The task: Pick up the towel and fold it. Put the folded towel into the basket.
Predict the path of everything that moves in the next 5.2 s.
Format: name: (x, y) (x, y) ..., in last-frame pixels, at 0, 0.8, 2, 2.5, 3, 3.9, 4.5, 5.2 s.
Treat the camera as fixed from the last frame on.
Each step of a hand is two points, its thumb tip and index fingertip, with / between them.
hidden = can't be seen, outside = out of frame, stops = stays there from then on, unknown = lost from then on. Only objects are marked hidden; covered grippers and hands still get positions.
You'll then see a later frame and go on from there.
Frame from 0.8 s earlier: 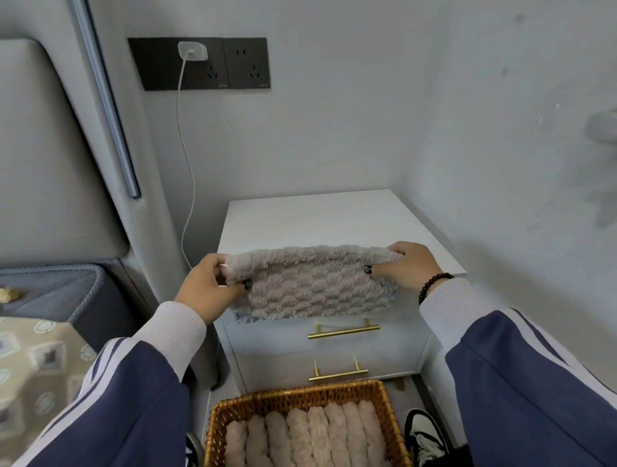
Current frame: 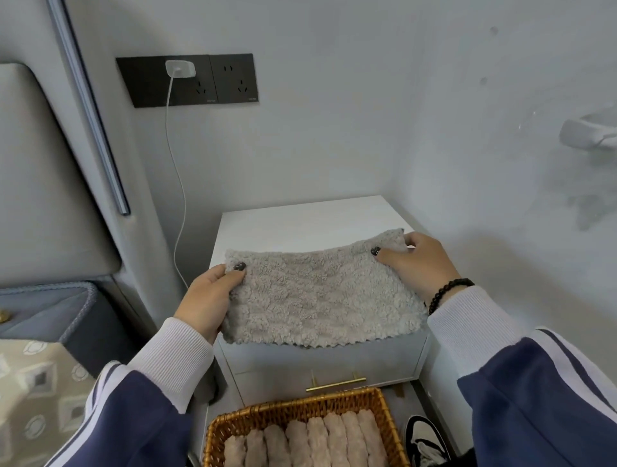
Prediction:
gray textured towel: (320, 294) (315, 288) (336, 283) (321, 335) (301, 287) (314, 297) (292, 358) outside
left hand: (243, 270)/(255, 271) (298, 274)/(313, 259) (311, 264)/(292, 248) (298, 320)/(302, 299) (272, 290)/(281, 276) (262, 300)/(288, 279) (269, 378)/(270, 326) (240, 462)/(237, 462)
right hand: (369, 246)/(383, 248) (327, 257)/(332, 245) (344, 267)/(345, 257) (326, 300)/(329, 290) (325, 287)/(316, 277) (370, 275)/(329, 270) (307, 379)/(301, 325) outside

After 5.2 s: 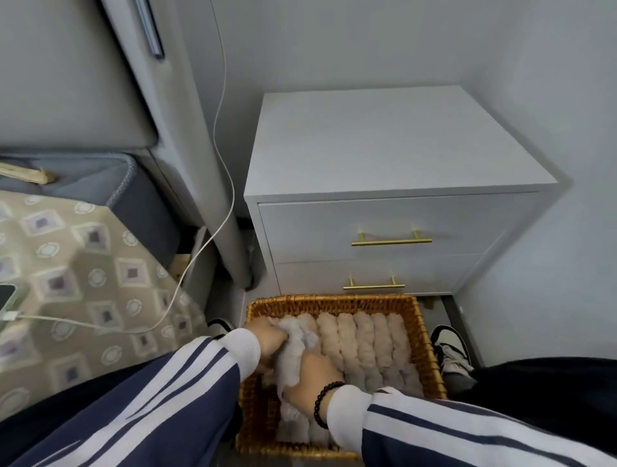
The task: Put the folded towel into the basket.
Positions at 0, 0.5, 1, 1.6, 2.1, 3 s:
gray textured towel: (293, 358) (286, 383) (281, 405) (283, 411) (275, 407) (275, 381)
right hand: (286, 385)/(289, 375) (267, 420)/(274, 405) (273, 411)/(279, 399) (273, 419)/(282, 407) (270, 420)/(275, 419) (355, 401)/(382, 363)

